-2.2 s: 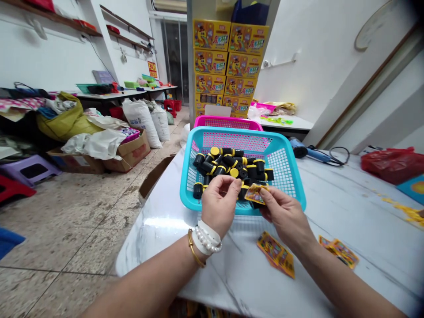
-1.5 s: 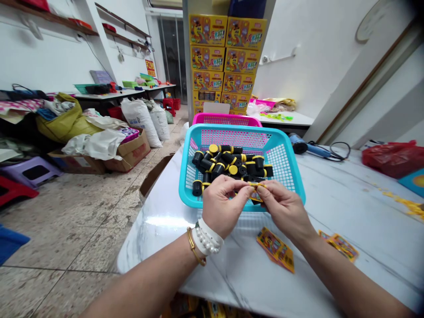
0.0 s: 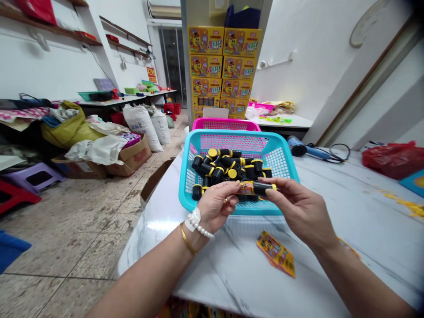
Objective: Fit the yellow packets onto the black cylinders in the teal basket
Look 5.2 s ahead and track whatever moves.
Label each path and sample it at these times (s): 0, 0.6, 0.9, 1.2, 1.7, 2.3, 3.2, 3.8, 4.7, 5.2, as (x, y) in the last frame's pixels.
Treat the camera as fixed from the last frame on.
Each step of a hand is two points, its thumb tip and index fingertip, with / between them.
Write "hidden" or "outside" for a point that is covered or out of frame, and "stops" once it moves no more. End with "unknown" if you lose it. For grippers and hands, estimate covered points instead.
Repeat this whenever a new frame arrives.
yellow printed packet sleeve: (246, 188) (246, 191) (245, 194) (247, 192) (245, 189) (243, 189) (243, 191) (240, 194) (244, 195) (250, 193)
black cylinder with yellow cap: (264, 189) (263, 193) (262, 199) (264, 193) (261, 192) (262, 192) (259, 198) (247, 196) (249, 196) (255, 193)
left hand: (245, 184)/(240, 189) (240, 184)/(236, 189) (243, 187)/(240, 191) (246, 185)/(242, 192) (244, 182)/(243, 193) (239, 181)/(240, 190) (257, 200)/(251, 193) (259, 195)/(254, 197) (251, 194)/(248, 192) (251, 191)/(248, 190)
right hand: (267, 191)/(263, 182) (266, 196)/(262, 187) (264, 204)/(262, 192) (263, 199)/(264, 188) (262, 198)/(265, 187) (266, 195)/(267, 184) (260, 207)/(262, 195) (255, 208)/(255, 200) (253, 203)/(255, 194) (258, 201)/(259, 189)

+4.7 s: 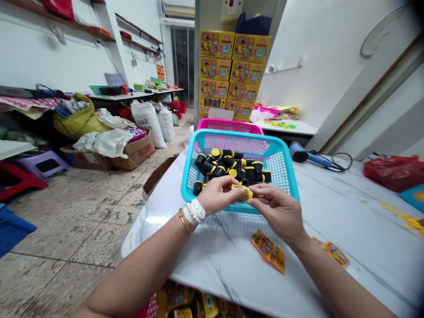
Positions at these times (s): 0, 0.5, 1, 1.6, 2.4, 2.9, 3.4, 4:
yellow printed packet sleeve: (242, 192) (248, 190) (247, 193) (249, 198) (246, 232) hidden hidden hidden
black cylinder with yellow cap: (247, 193) (252, 190) (251, 194) (253, 199) (250, 234) hidden hidden hidden
yellow printed packet sleeve: (269, 250) (269, 250) (269, 250) (269, 250) (269, 250) (263, 241) (252, 199) (255, 194)
left hand: (248, 191)/(246, 190) (248, 188)/(246, 188) (250, 189)/(250, 191) (251, 184)/(243, 200) (248, 179)/(247, 197) (255, 191)/(247, 196) (259, 203)/(250, 211) (248, 189)/(248, 197)
right hand: (250, 199)/(253, 191) (255, 198)/(257, 187) (253, 202)/(254, 192) (254, 203)/(254, 190) (257, 249)/(254, 244) (267, 248)/(263, 244) (257, 210)/(255, 202) (262, 189)/(261, 204)

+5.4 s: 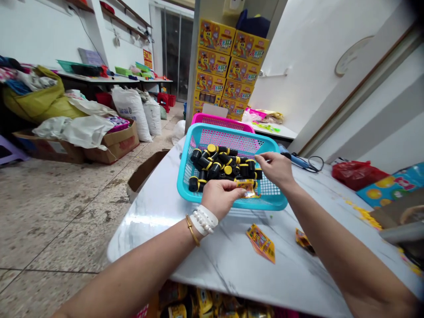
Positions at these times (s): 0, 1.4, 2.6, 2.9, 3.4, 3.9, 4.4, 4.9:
yellow printed packet sleeve: (247, 187) (242, 190) (243, 184) (243, 187) (244, 190) (243, 189) (243, 196) (234, 186)
black cylinder with yellow cap: hidden (255, 179) (259, 187) (261, 189) (261, 193) (257, 193) (252, 198) (243, 186)
left hand: (248, 192)/(246, 189) (248, 188)/(246, 190) (239, 180)/(239, 182) (237, 182)/(239, 184) (241, 183)/(240, 185) (255, 185)/(246, 186) (260, 199)/(253, 193) (244, 187)/(249, 182)
right hand: (259, 156)/(259, 162) (254, 173)/(252, 179) (258, 189)/(260, 182) (259, 193)/(262, 186) (256, 198)/(263, 188) (254, 201)/(258, 186) (258, 207)/(257, 198) (257, 213)/(260, 216)

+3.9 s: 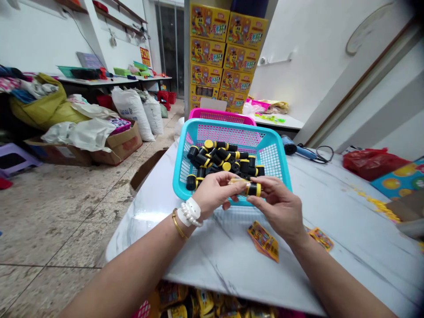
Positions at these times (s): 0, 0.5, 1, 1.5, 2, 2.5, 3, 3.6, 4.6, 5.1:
yellow printed packet sleeve: (239, 185) (240, 193) (229, 183) (231, 191) (222, 180) (247, 196) (246, 209) (244, 188) (238, 189) (243, 191)
black cylinder with yellow cap: (253, 189) (248, 195) (238, 183) (235, 184) (232, 186) (253, 198) (251, 213) (251, 189) (243, 192) (249, 193)
left hand: (250, 182)/(242, 183) (256, 196)/(250, 189) (240, 183)/(245, 179) (246, 190)/(249, 192) (236, 171)/(233, 180) (253, 186)/(248, 186) (255, 193)/(250, 202) (253, 197)/(250, 185) (250, 190)/(245, 182) (251, 194)/(248, 185)
right hand: (251, 198)/(254, 182) (256, 204)/(253, 195) (254, 210)/(257, 214) (257, 211)/(261, 217) (256, 209)/(256, 211) (256, 199)/(254, 190) (258, 215)/(260, 208) (251, 197)/(252, 187) (247, 201)/(249, 195) (250, 196)/(250, 192)

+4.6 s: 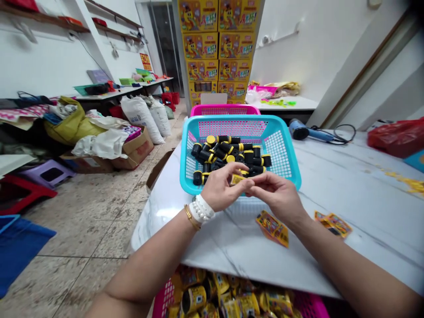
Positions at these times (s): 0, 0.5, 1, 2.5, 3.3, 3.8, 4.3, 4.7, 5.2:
yellow printed packet sleeve: (238, 180) (244, 182) (244, 181) (250, 189) hidden hidden hidden hidden hidden
black cylinder with yellow cap: (244, 182) (250, 183) (249, 183) (253, 190) hidden hidden hidden hidden hidden
yellow printed packet sleeve: (273, 228) (273, 228) (273, 228) (273, 228) (264, 222) (236, 169) (251, 164) (244, 170) (245, 173)
left hand: (250, 179)/(246, 173) (251, 183)/(249, 175) (248, 176)/(247, 179) (251, 173)/(247, 193) (251, 186)/(251, 191) (233, 169)/(236, 171) (232, 165)/(233, 173) (240, 170)/(239, 171) (238, 174)/(235, 174)
right hand: (248, 190)/(251, 185) (250, 185)/(251, 182) (251, 186)/(253, 182) (256, 194)/(260, 189) (267, 226)/(269, 235) (242, 176)/(241, 171) (254, 161)/(250, 173) (248, 166)/(246, 179) (240, 179)/(244, 179)

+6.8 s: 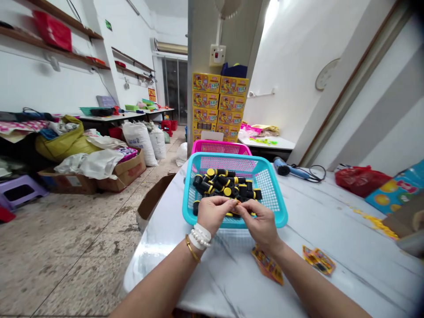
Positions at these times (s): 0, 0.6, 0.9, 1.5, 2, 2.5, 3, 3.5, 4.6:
yellow printed packet sleeve: (237, 206) (231, 197) (232, 196) (236, 200) (239, 203) (236, 202) (239, 207) (240, 211) (247, 246)
black cylinder with yellow cap: hidden (249, 193) (249, 199) (251, 201) (251, 206) (248, 206) (245, 207) (247, 212) (253, 250)
left hand: (238, 200)/(237, 204) (231, 195)/(231, 197) (231, 194)/(230, 195) (236, 196)/(235, 199) (239, 199)/(237, 203) (246, 204)/(240, 202) (243, 201)/(243, 200) (247, 211)/(247, 206) (241, 197)/(242, 214)
right hand: (241, 204)/(239, 210) (247, 194)/(244, 187) (252, 201)/(248, 194) (251, 204)/(249, 198) (246, 208)/(251, 203) (247, 212)/(248, 199) (246, 214)/(244, 203) (250, 220)/(248, 209) (258, 272)/(256, 256)

